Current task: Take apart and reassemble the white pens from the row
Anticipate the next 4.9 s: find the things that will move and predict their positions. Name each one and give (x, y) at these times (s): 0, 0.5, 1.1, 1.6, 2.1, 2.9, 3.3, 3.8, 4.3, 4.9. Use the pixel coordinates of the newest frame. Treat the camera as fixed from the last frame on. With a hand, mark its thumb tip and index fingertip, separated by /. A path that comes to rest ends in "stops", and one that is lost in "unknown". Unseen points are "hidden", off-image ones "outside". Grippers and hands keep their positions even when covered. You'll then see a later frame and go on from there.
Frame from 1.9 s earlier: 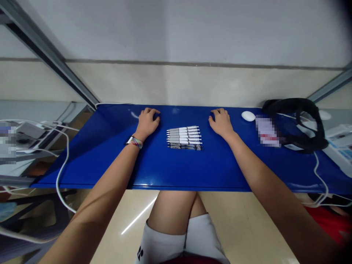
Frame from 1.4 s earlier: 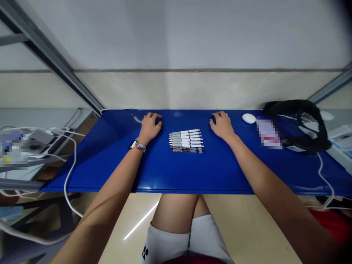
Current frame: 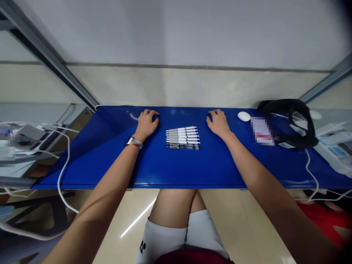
dark translucent pen: (184, 148) (184, 148) (184, 148) (184, 148) (184, 148) (184, 148) (184, 148) (185, 148) (183, 153) (180, 157)
dark translucent pen: (183, 145) (183, 145) (183, 145) (183, 145) (183, 145) (183, 145) (183, 145) (184, 145) (183, 151) (180, 155)
bunch of white pens: (183, 136) (183, 136) (183, 136) (183, 136) (183, 136) (183, 136) (183, 136) (183, 136) (183, 140) (180, 144)
left hand: (157, 119)/(159, 115) (157, 119)/(159, 115) (157, 119)/(159, 115) (157, 119)/(159, 115) (157, 119)/(159, 115) (157, 119)/(160, 117) (164, 116)/(166, 115) (172, 123)/(176, 124) (169, 129)/(175, 130) (164, 132)/(172, 134)
right hand: (208, 117)/(208, 112) (208, 117)/(208, 113) (208, 117)/(208, 112) (208, 117)/(208, 112) (208, 117)/(208, 112) (209, 117)/(205, 115) (197, 123)/(193, 117) (193, 126)/(188, 122) (193, 131)/(187, 128) (189, 139)/(184, 137)

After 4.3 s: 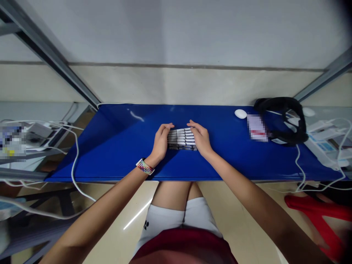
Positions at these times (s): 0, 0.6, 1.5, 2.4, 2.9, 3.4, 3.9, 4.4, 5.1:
dark translucent pen: (182, 149) (179, 153) (181, 156) (179, 114) (179, 119) (180, 121) (180, 119) (180, 117) (183, 113)
left hand: (168, 126)/(174, 127) (164, 129)/(171, 131) (162, 129)/(168, 129) (176, 116)/(176, 114) (176, 121)/(174, 120) (177, 122)/(174, 124) (172, 114)/(172, 121) (171, 113)/(170, 125) (166, 114)/(167, 113)
right hand: (191, 128)/(185, 125) (187, 136)/(182, 134) (185, 159)/(184, 158) (189, 110)/(188, 112) (190, 117)/(191, 117) (190, 119)/(190, 118) (190, 119)/(190, 117) (191, 117)/(191, 116) (197, 112)/(197, 111)

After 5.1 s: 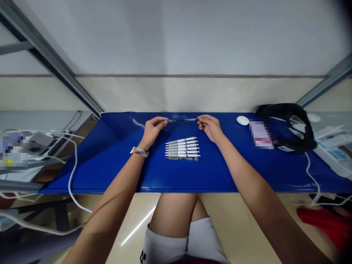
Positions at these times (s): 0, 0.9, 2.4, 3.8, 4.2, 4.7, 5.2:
left hand: (168, 122)/(169, 120) (167, 123)/(167, 119) (168, 123)/(168, 119) (173, 123)/(173, 119) (172, 122)/(173, 121) (174, 123)/(173, 124) (175, 124)/(175, 122)

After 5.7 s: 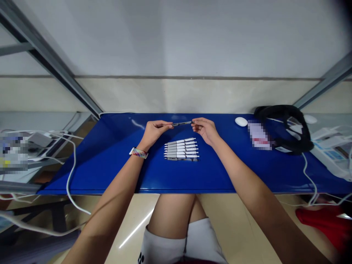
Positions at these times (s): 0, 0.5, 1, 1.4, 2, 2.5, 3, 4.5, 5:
right hand: (194, 122)/(194, 120) (197, 119)/(194, 118) (197, 116)/(193, 117) (196, 116)/(192, 117) (197, 116)/(194, 120) (200, 115)/(194, 116) (198, 119)/(197, 116) (198, 120)/(197, 117) (200, 117)/(197, 116)

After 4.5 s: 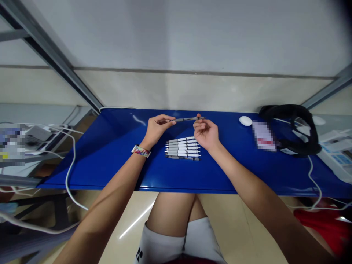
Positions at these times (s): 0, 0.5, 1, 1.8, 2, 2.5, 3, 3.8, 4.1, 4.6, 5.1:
dark translucent pen: (186, 119) (187, 119) (186, 119) (184, 120) (183, 125) (184, 135) (185, 138) stops
left hand: (177, 123)/(175, 120) (178, 123)/(176, 120) (177, 123)/(175, 120) (178, 125)/(174, 122) (177, 130)/(174, 126) (176, 136)/(176, 138) (174, 139)/(176, 139) (173, 135)/(175, 140) stops
right hand: (201, 118)/(200, 115) (204, 115)/(200, 113) (203, 115)/(200, 114) (200, 115)/(197, 113) (195, 124)/(194, 121) (194, 134)/(193, 134) (196, 136)/(194, 137) (198, 138)/(194, 139) (196, 138)/(194, 139) (193, 137)/(192, 137) (180, 162)/(181, 162)

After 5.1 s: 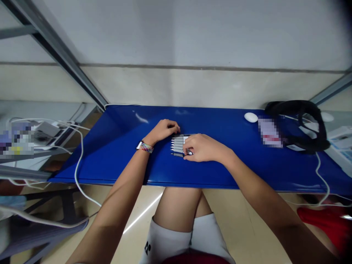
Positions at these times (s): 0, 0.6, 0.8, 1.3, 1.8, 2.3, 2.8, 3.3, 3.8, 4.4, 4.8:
dark translucent pen: (187, 155) (187, 167) (183, 167) (194, 125) (190, 122) (188, 118) (188, 119) (188, 119) (188, 119) stops
left hand: (178, 128)/(180, 133) (176, 124)/(180, 125) (177, 121)/(180, 125) (178, 114)/(181, 119) (184, 123)/(182, 123) (180, 118)/(178, 118) (182, 120)/(177, 123) (178, 116)/(177, 124) (179, 117)/(178, 122) (177, 117)/(176, 118) (174, 117)/(174, 116)
right hand: (186, 157)/(187, 157) (184, 168)/(189, 163) (183, 169)/(187, 169) (192, 126)/(193, 127) (195, 119)/(196, 121) (199, 117)/(200, 117) (198, 118)/(199, 119) (197, 120)/(198, 119) (198, 119)/(199, 118) (201, 118)/(202, 117) (206, 116)/(207, 115)

